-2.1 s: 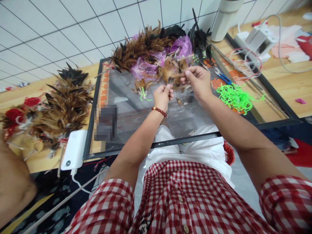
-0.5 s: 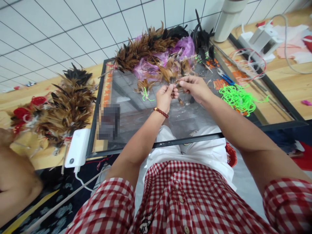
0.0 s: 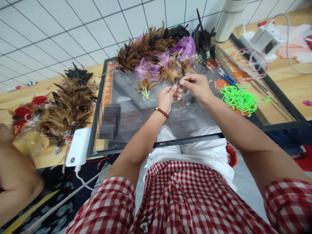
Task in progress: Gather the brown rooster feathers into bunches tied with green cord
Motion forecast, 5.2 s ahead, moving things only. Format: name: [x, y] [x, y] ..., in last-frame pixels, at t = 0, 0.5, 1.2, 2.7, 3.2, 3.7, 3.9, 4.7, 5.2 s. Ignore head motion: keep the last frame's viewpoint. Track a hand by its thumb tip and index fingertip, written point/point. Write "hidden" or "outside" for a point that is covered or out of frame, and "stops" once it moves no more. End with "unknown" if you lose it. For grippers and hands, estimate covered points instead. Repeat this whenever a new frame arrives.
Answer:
bunch of brown rooster feathers: [173, 75] [171, 75] [166, 76] [169, 77] [178, 78] [175, 78] stops
left hand: [178, 81]/[179, 88] [178, 82]/[178, 88] [174, 82]/[174, 88] [173, 86]/[176, 89] [181, 89]/[181, 93] [178, 87]/[180, 90] stops
right hand: [177, 80]/[181, 84] [184, 75]/[184, 78] [183, 93]/[181, 93] [183, 90]/[181, 91] [184, 89]/[184, 87] [186, 88]/[183, 83] [188, 87]/[183, 86] [192, 77]/[189, 75] [194, 68]/[200, 72]

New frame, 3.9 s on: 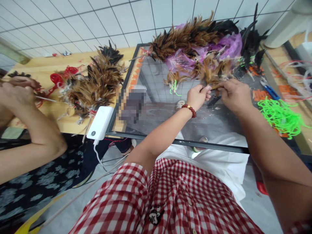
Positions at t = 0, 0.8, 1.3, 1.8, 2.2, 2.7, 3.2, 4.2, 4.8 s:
bunch of brown rooster feathers: [208, 75] [208, 76] [209, 76] [205, 74] [206, 73] [206, 70] [200, 72] [201, 71] [203, 71]
left hand: [209, 86]/[211, 90] [208, 86]/[211, 89] [210, 86]/[211, 90] [206, 83]/[209, 87] [211, 82]/[209, 88] [207, 83]/[208, 89] [204, 79]/[204, 84] [204, 79]/[203, 85] [207, 81]/[204, 87]
right hand: [221, 89]/[215, 87] [231, 79]/[229, 77] [238, 69]/[243, 76] [219, 81]/[225, 83] [215, 80]/[220, 85] [214, 85]/[216, 87] [214, 88]/[212, 90] [222, 85]/[216, 88] [216, 87]/[212, 90]

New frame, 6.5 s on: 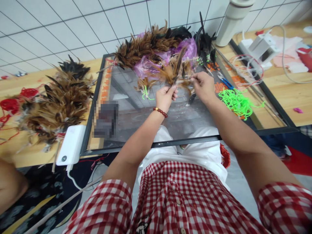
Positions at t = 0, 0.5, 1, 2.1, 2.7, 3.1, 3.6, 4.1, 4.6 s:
bunch of brown rooster feathers: [173, 73] [179, 76] [166, 75] [189, 77] [178, 79] [177, 75] [164, 73] stops
left hand: [177, 84]/[177, 89] [183, 90]/[180, 94] [174, 81]/[174, 87] [183, 93]/[184, 98] [182, 85]/[180, 91] [183, 85]/[182, 91] [172, 78]/[173, 85] stops
right hand: [189, 77]/[188, 80] [187, 83]/[187, 84] [187, 85]/[182, 80] [182, 89]/[185, 89] [172, 98]/[174, 74] [173, 94]/[177, 69] [181, 90]/[181, 88] [189, 75]/[191, 70] [188, 83]/[188, 84]

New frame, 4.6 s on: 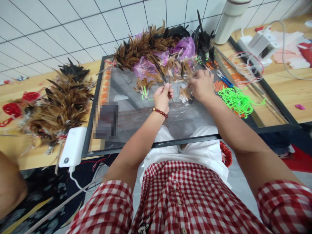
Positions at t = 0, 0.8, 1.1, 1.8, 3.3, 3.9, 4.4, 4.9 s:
bunch of brown rooster feathers: [161, 73] [166, 74] [174, 74] [168, 73] [163, 73] [174, 73] [176, 73] [166, 72]
left hand: [170, 78]/[171, 86] [174, 80]/[174, 87] [180, 82]/[178, 91] [175, 81]/[173, 88] [168, 78]/[169, 87] [178, 83]/[176, 90] [181, 83]/[178, 92] [171, 77]/[172, 86]
right hand: [187, 82]/[188, 84] [179, 78]/[186, 83] [176, 82]/[183, 85] [178, 84]/[184, 82] [175, 94]/[175, 98] [174, 82]/[180, 85] [175, 82]/[181, 85] [181, 106]/[187, 102]

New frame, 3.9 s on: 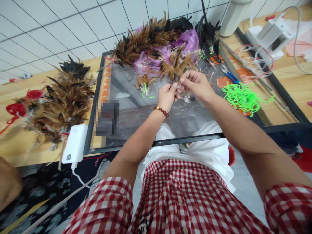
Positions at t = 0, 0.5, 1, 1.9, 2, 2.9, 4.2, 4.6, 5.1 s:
bunch of brown rooster feathers: [175, 68] [177, 69] [166, 68] [168, 70] [165, 69] [181, 73] [172, 70] [175, 69] [181, 70]
left hand: [180, 79]/[177, 87] [183, 79]/[179, 89] [172, 73]/[173, 83] [177, 79]/[176, 85] [173, 78]/[174, 83] [185, 88]/[182, 95] [177, 83]/[179, 87] [178, 84]/[180, 88] [181, 85]/[183, 89]
right hand: [175, 78]/[182, 81] [176, 78]/[182, 81] [183, 104]/[189, 99] [181, 82]/[181, 81] [186, 83]/[186, 81] [185, 88]/[181, 90] [195, 79]/[200, 74] [199, 80]/[198, 80] [188, 85]/[187, 86]

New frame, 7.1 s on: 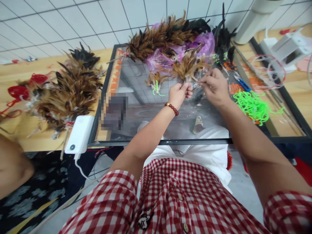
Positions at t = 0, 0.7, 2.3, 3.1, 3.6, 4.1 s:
bunch of brown rooster feathers: [188, 68] [187, 67] [192, 70] [205, 75] [203, 70] [203, 71]
left hand: [189, 80]/[190, 86] [189, 79]/[189, 86] [191, 82]/[190, 89] [205, 91]/[199, 99] [196, 84]/[194, 93] [193, 86]/[190, 94]
right hand: [200, 82]/[195, 85] [204, 77]/[201, 74] [190, 89]/[192, 90] [205, 93]/[200, 95] [198, 76]/[201, 81] [193, 85]/[188, 87]

